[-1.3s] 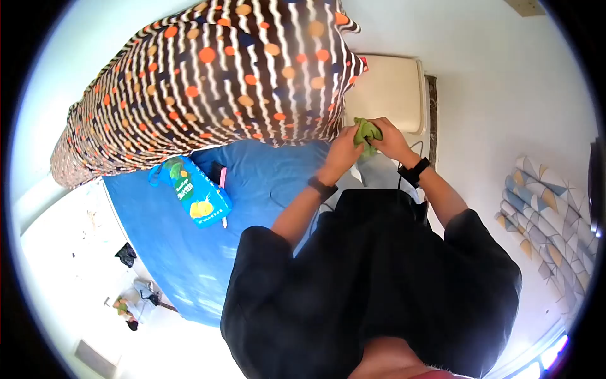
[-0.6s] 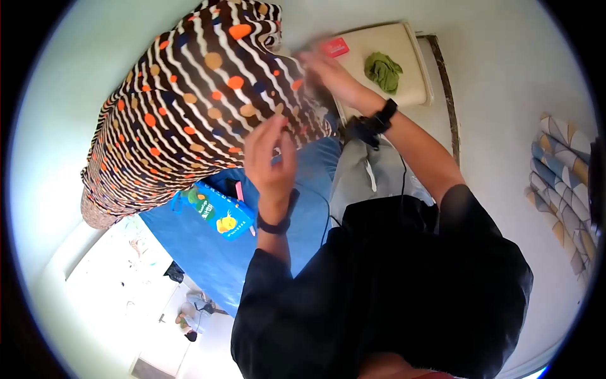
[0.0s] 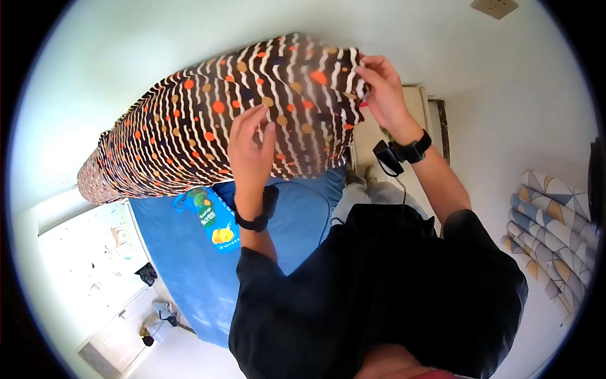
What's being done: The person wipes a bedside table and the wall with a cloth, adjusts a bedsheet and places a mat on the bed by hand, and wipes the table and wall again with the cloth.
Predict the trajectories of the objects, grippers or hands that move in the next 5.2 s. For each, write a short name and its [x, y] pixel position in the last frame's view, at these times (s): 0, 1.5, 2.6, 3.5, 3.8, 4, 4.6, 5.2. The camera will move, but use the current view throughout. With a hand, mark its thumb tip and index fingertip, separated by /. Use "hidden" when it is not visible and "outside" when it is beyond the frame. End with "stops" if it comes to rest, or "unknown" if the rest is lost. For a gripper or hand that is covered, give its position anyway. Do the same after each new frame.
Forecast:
brown striped sheet with orange dots: [227, 118] [234, 121] [223, 120] [208, 156] [210, 162] [213, 161] [217, 140] [326, 118]
left hand: [270, 123]/[266, 108] [283, 9]/[275, 2] [280, 82]/[252, 54] [266, 129]/[229, 113] [263, 135]/[232, 121] [257, 159]/[230, 153] [265, 152]/[244, 139] [363, 187]/[363, 178]
right hand: [361, 64]/[358, 58] [317, 28]/[313, 26] [339, 31]/[336, 37] [351, 63]/[356, 50] [266, 137]/[254, 108] [298, 130]/[289, 107] [290, 155]/[275, 141] [403, 150]/[406, 139]

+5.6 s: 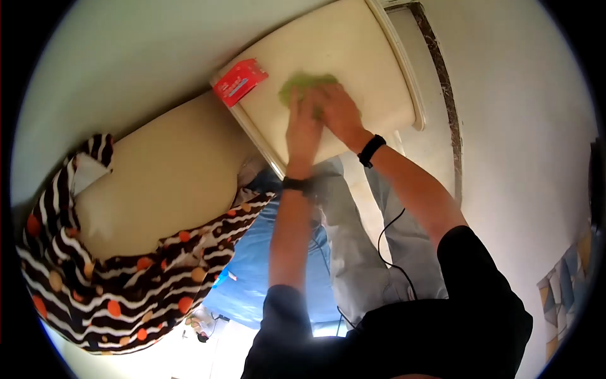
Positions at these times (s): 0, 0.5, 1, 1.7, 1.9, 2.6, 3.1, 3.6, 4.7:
green cleaning cloth: [305, 87] [345, 49] [335, 143] [424, 99] [417, 58] [405, 151] [271, 176] [254, 158] [330, 167]
left hand: [316, 117]/[307, 88] [342, 62]/[336, 44] [333, 155]/[323, 139] [412, 115]/[415, 93] [410, 70]/[411, 47] [400, 154]/[402, 141] [275, 179]/[266, 168] [261, 156]/[251, 150] [326, 166]/[327, 167]
right hand: [319, 109]/[311, 90] [353, 53]/[343, 43] [334, 150]/[327, 139] [431, 112]/[425, 90] [421, 71]/[414, 50] [416, 158]/[409, 141] [287, 168]/[271, 160] [266, 152]/[257, 146] [338, 162]/[333, 167]

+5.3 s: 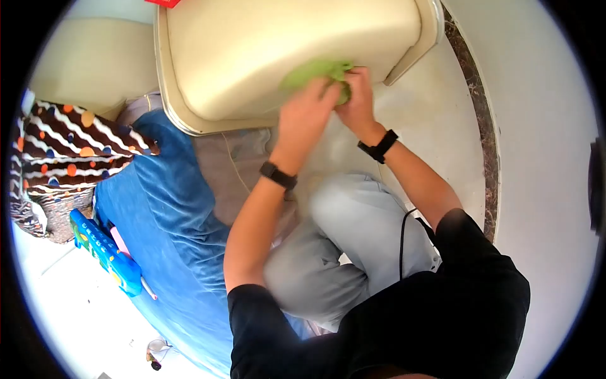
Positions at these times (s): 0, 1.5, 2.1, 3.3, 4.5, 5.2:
green cleaning cloth: [320, 75] [271, 112] [253, 114] [214, 136] [257, 137] [333, 147]
left hand: [320, 103]/[335, 87] [281, 129]/[285, 113] [264, 127]/[269, 106] [218, 145]/[194, 141] [267, 153]/[256, 149] [324, 154]/[318, 141]
right hand: [331, 89]/[336, 72] [292, 124]/[289, 110] [278, 120]/[272, 99] [235, 138]/[214, 126] [274, 142]/[267, 128] [338, 154]/[333, 138]

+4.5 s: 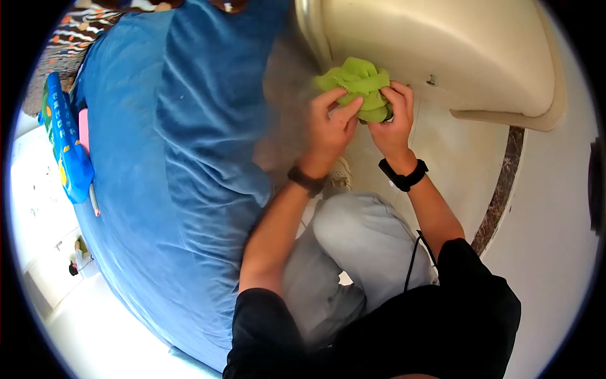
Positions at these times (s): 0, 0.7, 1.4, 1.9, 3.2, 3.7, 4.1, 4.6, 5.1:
green cleaning cloth: [358, 85] [400, 143] [373, 79] [421, 93] [481, 127] [514, 133] [473, 128] [537, 137] outside
left hand: [352, 109]/[360, 98] [389, 145]/[390, 129] [356, 83]/[356, 70] [415, 98]/[409, 86] [475, 129]/[480, 118] [506, 140]/[525, 141] [467, 133]/[477, 130] [529, 146]/[549, 146] [422, 4]/outside
right hand: [366, 103]/[380, 85] [399, 153]/[403, 134] [365, 90]/[364, 70] [420, 108]/[424, 89] [477, 134]/[489, 126] [507, 136]/[523, 138] [465, 135]/[477, 130] [526, 145]/[546, 141] [438, 10]/outside

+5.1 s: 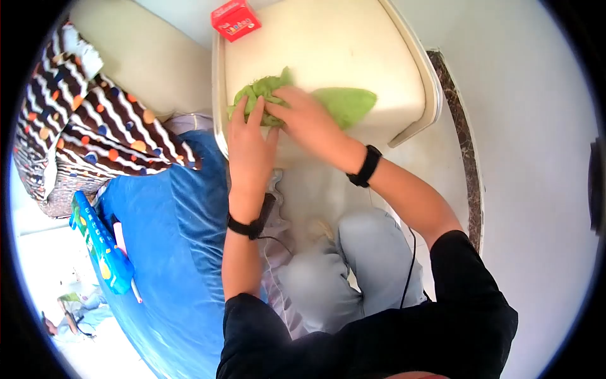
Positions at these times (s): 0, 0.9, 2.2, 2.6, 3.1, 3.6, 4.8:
green cleaning cloth: [284, 99] [326, 57] [348, 78] [369, 88] [322, 93] hidden hidden
left hand: [271, 128]/[262, 98] [286, 66]/[288, 65] [324, 90]/[324, 78] [346, 106]/[347, 86] [293, 118]/[294, 96] unknown
right hand: [284, 121]/[267, 104] [305, 70]/[297, 62] [344, 94]/[327, 84] [374, 110]/[350, 84] [318, 113]/[299, 91] unknown

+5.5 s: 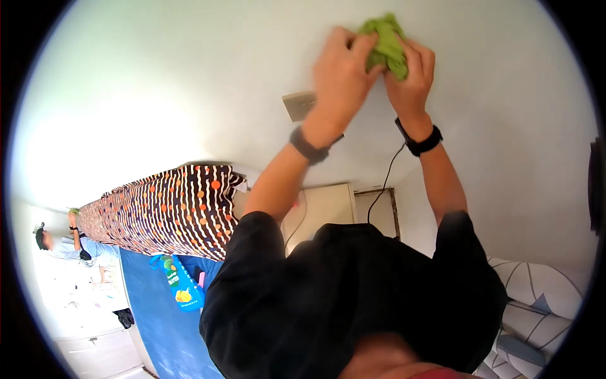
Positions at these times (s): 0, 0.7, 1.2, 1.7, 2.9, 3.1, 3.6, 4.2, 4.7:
green cleaning cloth: [385, 45] [314, 50] [297, 103] [348, 151] [449, 354] outside outside [517, 373] outside
left hand: [377, 65]/[373, 39] [308, 72]/[296, 46] [303, 123]/[290, 103] [346, 168]/[340, 154] [431, 359]/[451, 351] outside outside [512, 368]/[523, 369] outside
right hand: [386, 56]/[394, 36] [320, 66]/[320, 42] [308, 111]/[305, 96] [350, 164]/[355, 147] [438, 359]/[458, 358] outside outside unknown

